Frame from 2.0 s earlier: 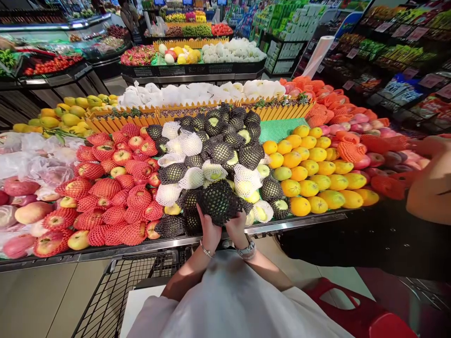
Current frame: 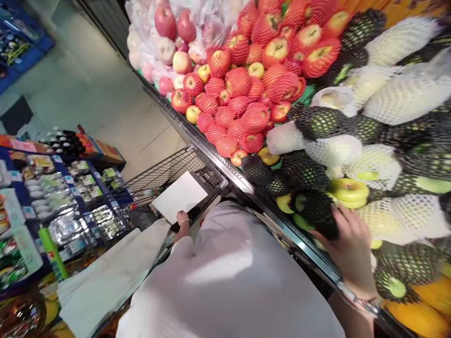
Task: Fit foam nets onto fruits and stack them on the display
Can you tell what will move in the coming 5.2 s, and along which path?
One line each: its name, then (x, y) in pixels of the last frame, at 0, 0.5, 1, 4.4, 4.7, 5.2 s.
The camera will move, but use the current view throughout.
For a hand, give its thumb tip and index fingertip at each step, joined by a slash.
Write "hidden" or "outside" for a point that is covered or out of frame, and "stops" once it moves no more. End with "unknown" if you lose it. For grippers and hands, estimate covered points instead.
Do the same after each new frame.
black foam net: (317, 211) (334, 220) (418, 238) (398, 197) stops
green apple: (314, 208) (334, 220) (421, 230) (396, 194) stops
bunch of black foam nets: hidden hidden hidden hidden (273, 93) (325, 98)
left hand: (186, 198)/(183, 197) (302, 219)/(337, 208) (293, 207)/(340, 208) unknown
right hand: (311, 224)/(329, 203) (321, 223)/(341, 208) (391, 228)/outside (407, 275)/(403, 265) (393, 297)/(390, 287) (377, 265)/(385, 254)

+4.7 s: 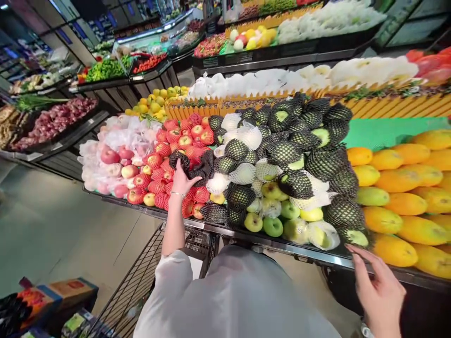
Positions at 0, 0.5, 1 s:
bunch of black foam nets: (194, 167) (209, 166) (209, 166)
black foam net: hidden (189, 185) (281, 230)
left hand: (200, 175)/(180, 157) (193, 194)/(179, 184) (272, 224)/(269, 212)
right hand: (351, 256)/(346, 248) (312, 239)/(307, 227) (299, 237)/(296, 227)

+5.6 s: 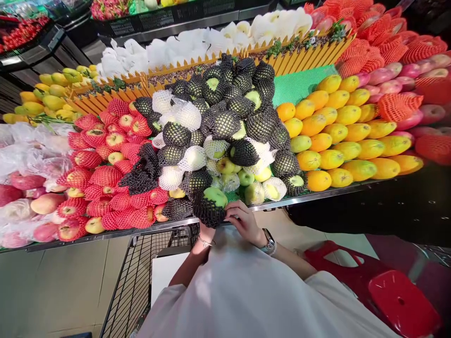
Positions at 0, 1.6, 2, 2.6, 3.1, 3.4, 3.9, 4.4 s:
black foam net: (209, 208) (226, 211) (247, 198) (232, 203) (236, 197) stops
green apple: (214, 199) (226, 209) (247, 198) (232, 202) (236, 197) stops
right hand: (227, 216)/(225, 218) (244, 213)/(244, 207) unknown

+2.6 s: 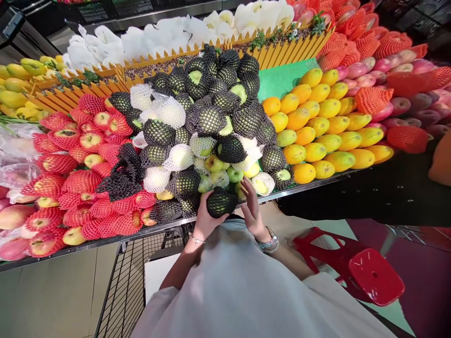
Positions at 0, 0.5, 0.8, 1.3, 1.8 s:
left hand: (226, 210)/(214, 191) (225, 201)/(236, 191) (219, 207)/(223, 194) (133, 180)/(125, 175) unknown
right hand: (242, 202)/(243, 183) (236, 201)/(231, 187) (229, 203)/(223, 189) (241, 204)/(238, 193) (258, 210)/(260, 197)

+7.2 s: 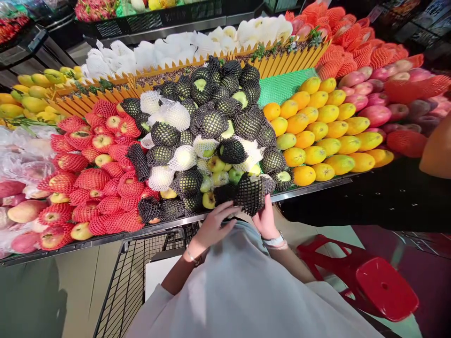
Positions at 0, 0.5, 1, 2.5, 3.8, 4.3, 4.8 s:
black foam net: (252, 193) (261, 194) (244, 187) (247, 189) stops
green apple: (251, 192) (263, 190) (244, 186) stops
black foam net: (150, 209) (150, 209) (150, 209) (150, 214) hidden hidden (235, 199)
left hand: (236, 220)/(239, 207) (256, 209)/(258, 181) (233, 199)/(239, 177) (140, 218)/(139, 214) (213, 209)/(217, 201) (213, 209)/(209, 188) (217, 205)/(208, 184)
right hand: (254, 205)/(260, 188) (256, 204)/(273, 184) (242, 198)/(248, 185) (233, 206)/(227, 205) unknown

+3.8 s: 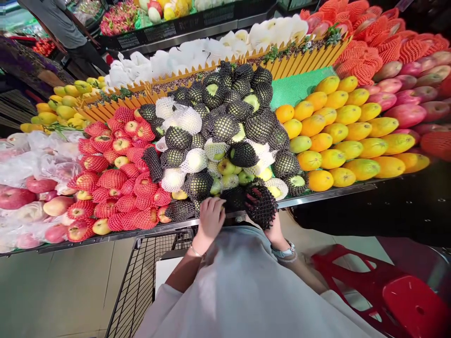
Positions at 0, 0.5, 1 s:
left hand: (223, 211)/(227, 203) (223, 211)/(219, 190) (226, 207)/(218, 186)

